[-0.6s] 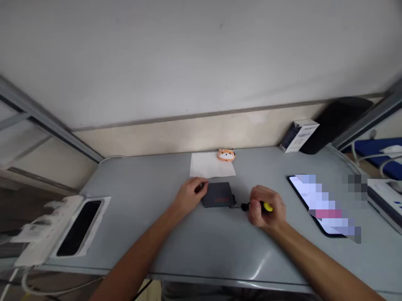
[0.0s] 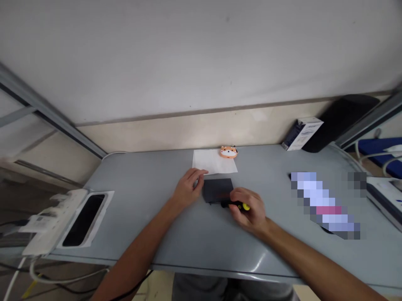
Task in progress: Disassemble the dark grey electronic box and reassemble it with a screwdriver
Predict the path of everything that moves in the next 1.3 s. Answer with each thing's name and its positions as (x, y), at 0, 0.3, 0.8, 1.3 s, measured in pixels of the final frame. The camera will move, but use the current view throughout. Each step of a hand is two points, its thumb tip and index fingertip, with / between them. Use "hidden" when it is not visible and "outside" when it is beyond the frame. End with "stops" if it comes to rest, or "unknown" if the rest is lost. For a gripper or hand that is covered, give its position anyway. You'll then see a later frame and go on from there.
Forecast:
left hand: (202, 176)/(208, 174) (204, 180)/(211, 180) (207, 182)/(211, 186) (208, 186)/(213, 189)
right hand: (231, 203)/(230, 205) (236, 199)/(235, 202) (231, 198)/(231, 199) (237, 196)/(236, 199)

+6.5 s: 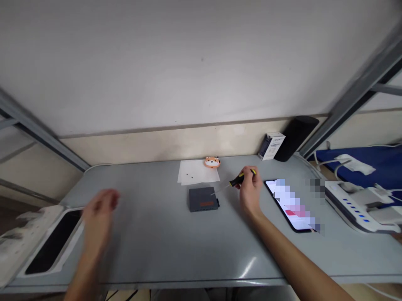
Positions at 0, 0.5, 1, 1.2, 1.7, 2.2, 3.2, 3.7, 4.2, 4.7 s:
black and yellow screwdriver: (238, 180) (229, 172) (242, 180) (237, 181) (231, 182) (226, 187) (230, 178) (225, 179) (229, 175) (241, 172)
dark grey electronic box body: (203, 201) (203, 201) (203, 200) (204, 200) (201, 204) (191, 208) (205, 210) stops
dark grey box lid: (203, 198) (203, 198) (204, 197) (204, 198) (201, 203) (192, 207) (206, 208) stops
left hand: (120, 185)/(124, 191) (186, 177)/(190, 174) (198, 198)/(202, 189) (201, 210)/(208, 194) (195, 201)/(200, 187) (191, 188)/(199, 191) (200, 194)/(200, 199) (201, 189)/(201, 189) (190, 175)/(190, 177) (187, 180)/(189, 184)
right hand: (244, 166)/(243, 174) (233, 166)/(231, 169) (249, 168)/(247, 176) (241, 171)/(241, 177) (235, 170)/(235, 178) (228, 176)/(228, 183) (234, 167)/(235, 175) (232, 167)/(230, 175) (236, 164)/(234, 172) (250, 159)/(246, 168)

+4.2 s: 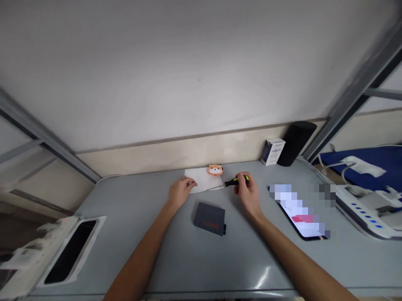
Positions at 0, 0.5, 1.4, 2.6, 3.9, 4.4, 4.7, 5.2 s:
black and yellow screwdriver: (232, 182) (243, 179) (246, 195) (230, 196) (231, 196) (227, 195) (215, 185) (219, 183)
dark grey electronic box body: (209, 219) (209, 219) (219, 210) (205, 207) stops
dark grey box lid: (209, 217) (209, 217) (221, 208) (223, 205) (230, 205) (228, 206) stops
left hand: (195, 184)/(195, 185) (192, 189)/(194, 193) (216, 223)/(214, 205) (205, 219)/(207, 202) (210, 215)/(214, 201) (209, 216)/(213, 204) (210, 216)/(212, 204) (211, 216)/(211, 209)
right hand: (238, 171)/(237, 179) (251, 167)/(249, 175) (247, 179)/(248, 187) (231, 187)/(232, 193) (230, 188)/(229, 194) (224, 193)/(224, 188) (217, 175)/(214, 180) (224, 168)/(221, 178)

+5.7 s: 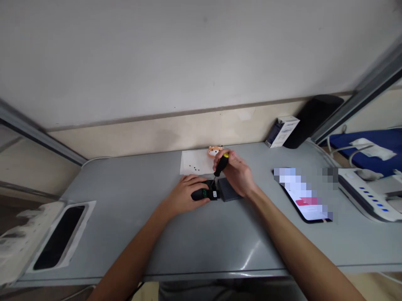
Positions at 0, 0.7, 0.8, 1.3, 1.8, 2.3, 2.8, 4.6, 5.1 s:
left hand: (208, 199)/(209, 192) (208, 199)/(209, 193) (208, 199)/(208, 195) (208, 199)/(207, 195) (208, 200)/(208, 194) (207, 199)/(208, 195) (207, 199)/(209, 193) (72, 222)/(50, 237) unknown
right hand: (228, 150)/(220, 160) (228, 146)/(224, 159) (234, 145)/(226, 156) (232, 144)/(225, 155) (231, 146)/(222, 156) (235, 145)/(225, 157) (233, 146)/(226, 156) (226, 150)/(218, 159) (225, 150)/(217, 159)

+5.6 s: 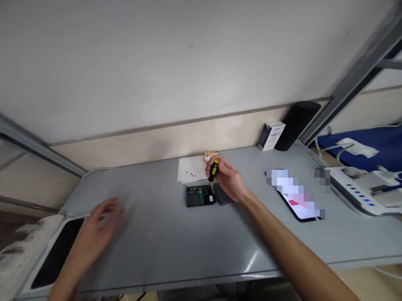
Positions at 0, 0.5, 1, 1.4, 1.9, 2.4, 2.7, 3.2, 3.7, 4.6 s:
left hand: (137, 204)/(136, 196) (207, 202)/(207, 195) stops

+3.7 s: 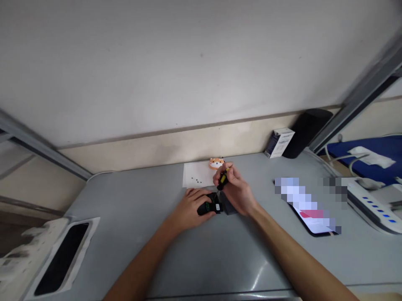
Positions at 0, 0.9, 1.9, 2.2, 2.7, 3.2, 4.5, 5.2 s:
right hand: (228, 165)/(225, 173) (229, 166)/(225, 171) (230, 166)/(224, 172) (234, 160)/(222, 169) (225, 162)/(221, 172) (232, 160)/(224, 169) (229, 162)/(224, 173) (236, 160)/(225, 174)

